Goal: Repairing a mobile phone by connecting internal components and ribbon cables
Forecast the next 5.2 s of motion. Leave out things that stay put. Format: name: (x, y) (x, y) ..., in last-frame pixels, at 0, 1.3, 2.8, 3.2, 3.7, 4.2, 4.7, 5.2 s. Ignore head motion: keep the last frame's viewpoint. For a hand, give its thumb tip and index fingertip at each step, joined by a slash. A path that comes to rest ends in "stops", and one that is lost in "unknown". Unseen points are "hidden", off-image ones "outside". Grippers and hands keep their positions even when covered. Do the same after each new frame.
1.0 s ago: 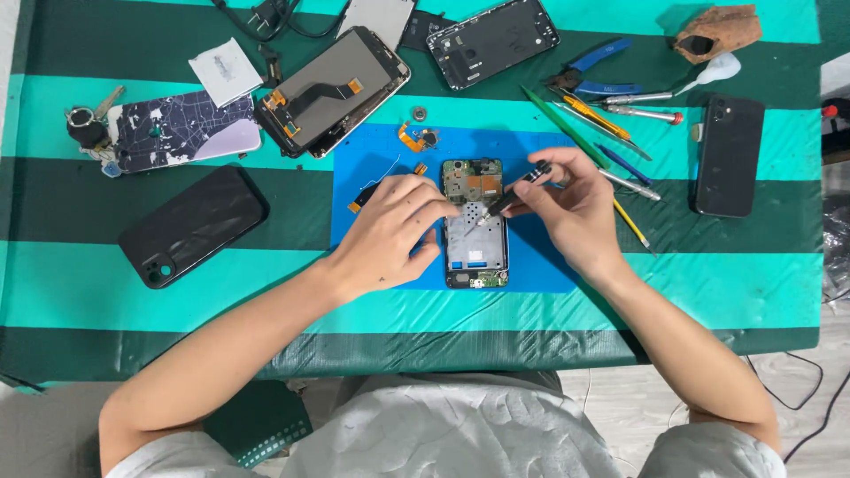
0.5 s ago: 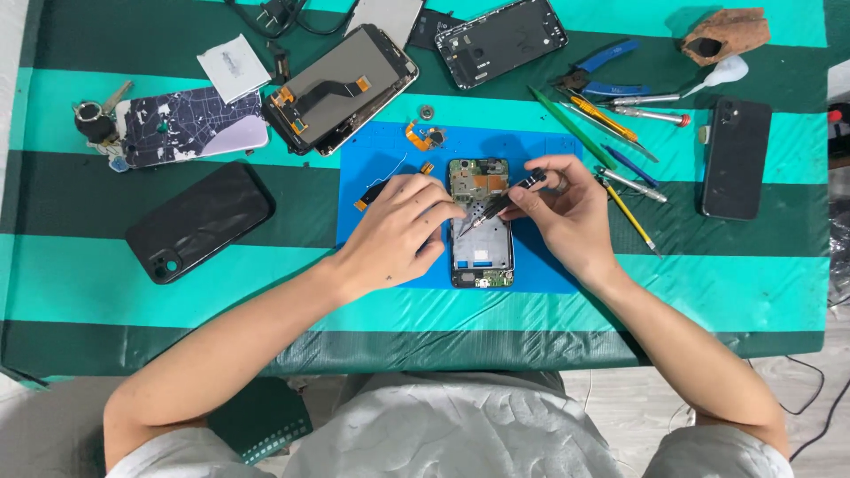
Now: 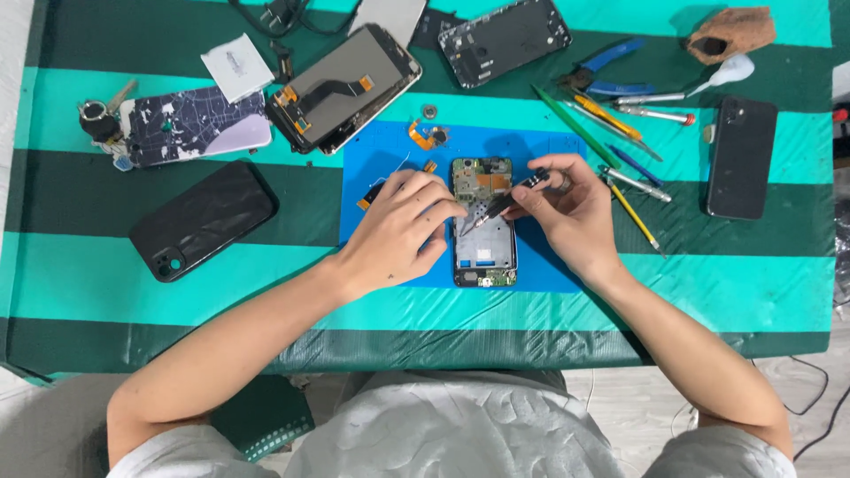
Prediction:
black precision screwdriver: (505, 202) (511, 204) (513, 211) (513, 214) (513, 216) (512, 231) (504, 249) (509, 241)
left hand: (438, 226)/(460, 220) (461, 234)/(455, 241) (461, 240)/(456, 243) (459, 239)/(456, 238) (462, 235)/(455, 243) (463, 233)/(453, 248) (468, 236)/(460, 243) (477, 240)/(467, 242)
right hand: (518, 192)/(529, 169) (522, 195)/(536, 169) (517, 211)/(534, 180) (524, 207)/(542, 178) (523, 209)/(542, 181) (507, 234)/(515, 209) (492, 257)/(488, 239) (492, 251)/(505, 217)

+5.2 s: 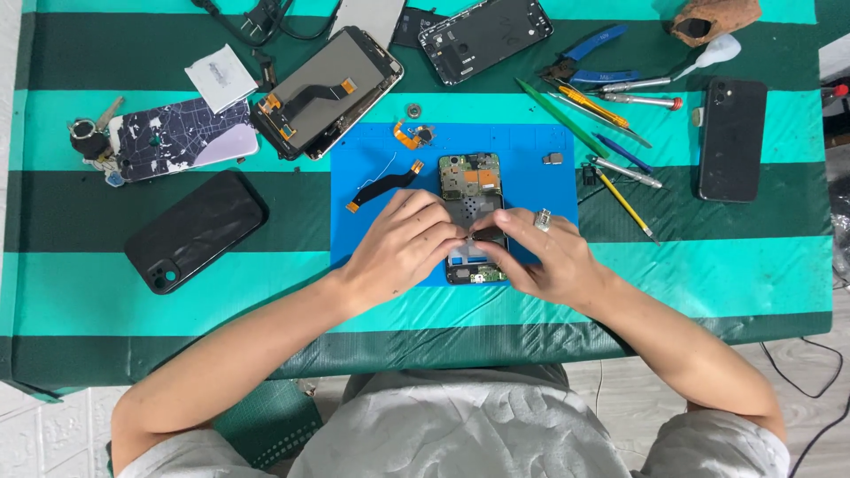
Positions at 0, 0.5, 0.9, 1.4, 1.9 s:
right hand: (481, 244)/(490, 209) (486, 237)/(516, 190) (482, 242)/(508, 198) (482, 245)/(505, 204) (487, 245)/(518, 204)

